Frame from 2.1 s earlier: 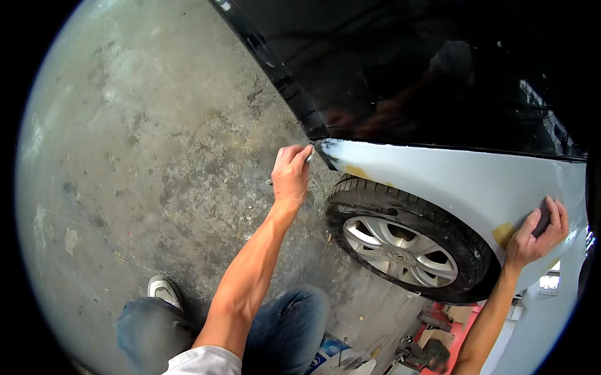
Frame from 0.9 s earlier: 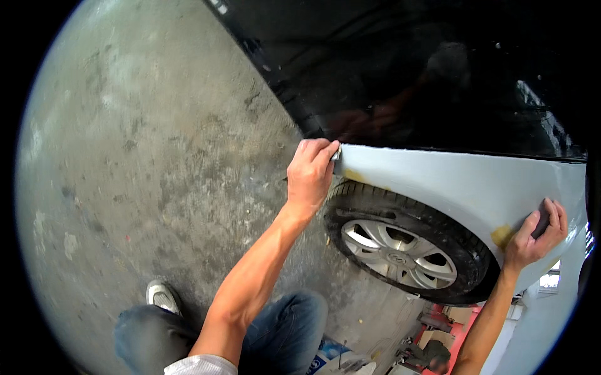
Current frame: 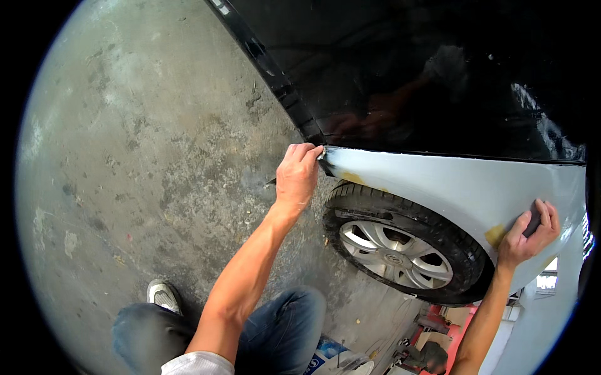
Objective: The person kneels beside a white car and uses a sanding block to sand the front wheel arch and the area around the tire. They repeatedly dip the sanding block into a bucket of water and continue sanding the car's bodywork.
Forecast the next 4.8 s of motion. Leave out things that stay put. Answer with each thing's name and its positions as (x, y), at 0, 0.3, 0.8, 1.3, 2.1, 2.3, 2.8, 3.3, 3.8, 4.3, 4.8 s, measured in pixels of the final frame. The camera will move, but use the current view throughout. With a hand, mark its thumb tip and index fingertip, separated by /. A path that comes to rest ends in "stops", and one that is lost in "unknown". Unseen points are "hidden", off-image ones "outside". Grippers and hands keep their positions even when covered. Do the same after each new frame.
dark sanding block with sandpaper: (532, 221) (531, 223) (530, 221) (337, 212) (371, 224) (407, 197) (413, 180) (405, 173) (399, 172) (389, 167) (360, 166)
small gray sandpaper piece: (321, 155) (372, 193) hidden hidden hidden hidden hidden hidden hidden hidden hidden
left hand: (314, 161)/(321, 147) (364, 198)/(373, 186) (319, 184)/(328, 174) (337, 174)/(344, 169) (361, 209)/(358, 197) (355, 191)/(350, 175) (373, 203)/(387, 170) (366, 192)/(379, 160) (361, 187)/(376, 157) (354, 178)/(367, 152) (338, 174)/(341, 151)
right hand: (530, 214)/(539, 200) (529, 217)/(538, 202) (528, 216)/(536, 202) (337, 234)/(361, 205) (374, 236)/(371, 211) (421, 217)/(404, 189) (406, 197)/(398, 174) (395, 189)/(388, 167) (388, 187)/(385, 164) (378, 180)/(375, 158) (349, 180)/(347, 156)

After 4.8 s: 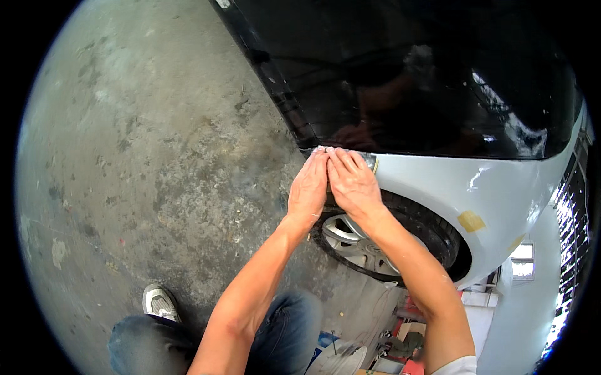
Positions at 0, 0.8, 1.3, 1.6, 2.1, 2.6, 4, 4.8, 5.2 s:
dark sanding block with sandpaper: (344, 164) (353, 194) (376, 215) (344, 191) (316, 183) (317, 182) (325, 192) stops
left hand: (324, 172)/(327, 151) (340, 202)/(351, 188) (319, 212)/(308, 186) (285, 209)/(280, 190) (268, 209)/(263, 192) (256, 201)/(249, 185) (257, 203)/(251, 190) (250, 201)/(241, 185) (237, 191)/(228, 176)
right hand: (335, 177)/(332, 156) (359, 206)/(357, 190) (389, 206)/(372, 188) (351, 192)/(341, 168) (321, 183)/(310, 160) (325, 183)/(317, 158) (332, 193)/(320, 168) (330, 196)/(316, 172) (332, 197)/(318, 173)

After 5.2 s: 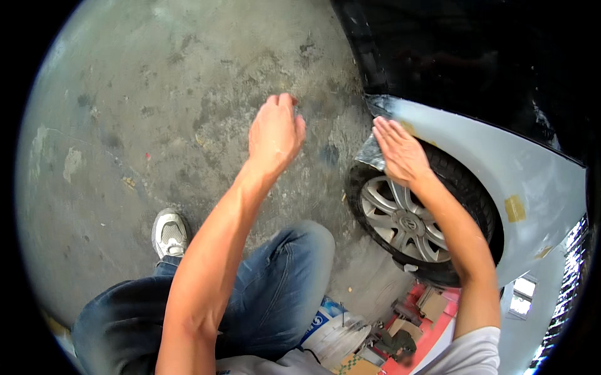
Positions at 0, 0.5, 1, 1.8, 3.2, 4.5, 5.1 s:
dark sanding block with sandpaper: (378, 147) (391, 152) (403, 165) (389, 151) (404, 153) hidden (363, 340)
left hand: (298, 117)/(291, 101) (296, 117)/(289, 102) (320, 126)/(314, 111) (316, 132)/(310, 117) (318, 130)/(312, 117) (428, 156)/(467, 138) (417, 145)/(420, 101)
right hand: (388, 153)/(378, 125) (398, 159)/(388, 129) (413, 171)/(404, 143) (397, 155)/(389, 128) (414, 159)/(408, 131) (289, 308)/(280, 304) (370, 339)/(362, 335)

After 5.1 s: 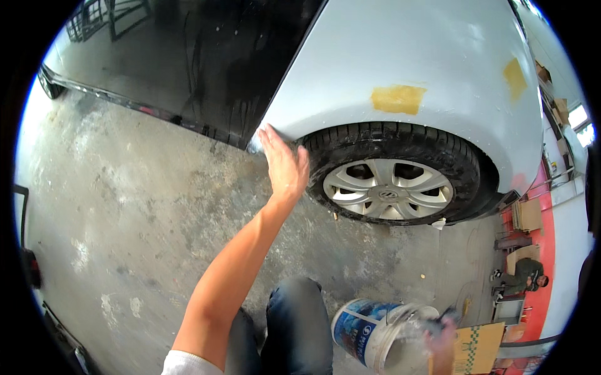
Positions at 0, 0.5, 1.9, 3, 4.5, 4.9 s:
dark sanding block with sandpaper: (441, 322) (440, 168) (295, 175) (290, 172) (297, 150) (288, 155)
left hand: (299, 149)/(264, 125) (278, 184)/(250, 164) (256, 209)/(244, 202) (237, 206)/(227, 200) (263, 235)/(263, 214) (262, 237)/(262, 212)
right hand: (447, 317)/(438, 319) (440, 175)/(429, 158) (300, 170)/(282, 156) (297, 166)/(276, 153) (288, 141)/(297, 141) (281, 146)/(291, 147)

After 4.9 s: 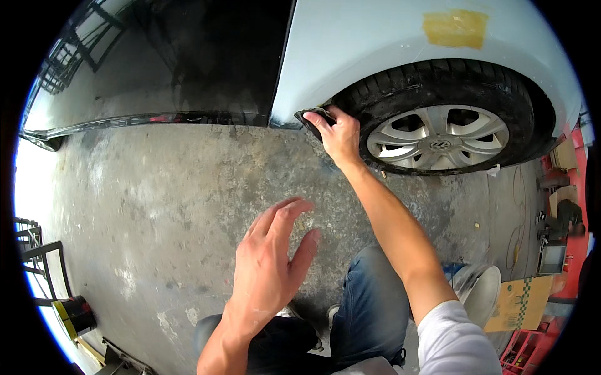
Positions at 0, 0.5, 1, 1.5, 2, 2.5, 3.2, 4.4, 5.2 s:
dark sanding block with sandpaper: (317, 121) (318, 125) (328, 110) (322, 116) (319, 123) (320, 113) (313, 119) (315, 162) (306, 133)
left hand: (312, 237)/(306, 206) (306, 229)/(300, 200) (307, 230)/(301, 198) (290, 226)/(282, 195) (306, 226)/(302, 195) (289, 223)/(283, 193) (260, 211)/(254, 184) (257, 211)/(251, 189) (253, 221)/(246, 197)
right hand: (307, 112)/(319, 110) (303, 115)/(318, 117) (315, 99)/(325, 99) (308, 109)/(318, 113) (302, 115)/(316, 115) (308, 102)/(321, 103) (306, 119)/(324, 106) (328, 144)/(322, 146) (301, 115)/(302, 120)

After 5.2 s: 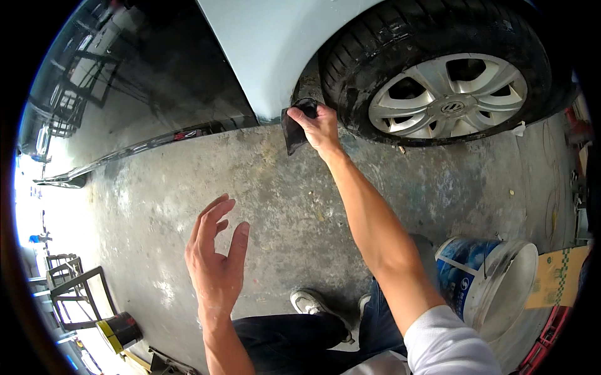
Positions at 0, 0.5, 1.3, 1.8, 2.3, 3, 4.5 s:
dark sanding block with sandpaper: (299, 125) (301, 115) (297, 110) (300, 132) (295, 114) (303, 119) (296, 190)
left hand: (243, 228)/(232, 205) (240, 228)/(232, 203) (240, 229)/(225, 202) (247, 222)/(234, 196) (237, 230)/(226, 201) (250, 221)/(237, 197) (295, 191)/(280, 178)
right hand: (287, 108)/(293, 111) (286, 100)/(295, 100) (278, 100)/(290, 100) (284, 111)/(293, 115) (288, 90)/(290, 98) (282, 119)/(305, 116) (280, 172)/(285, 173)

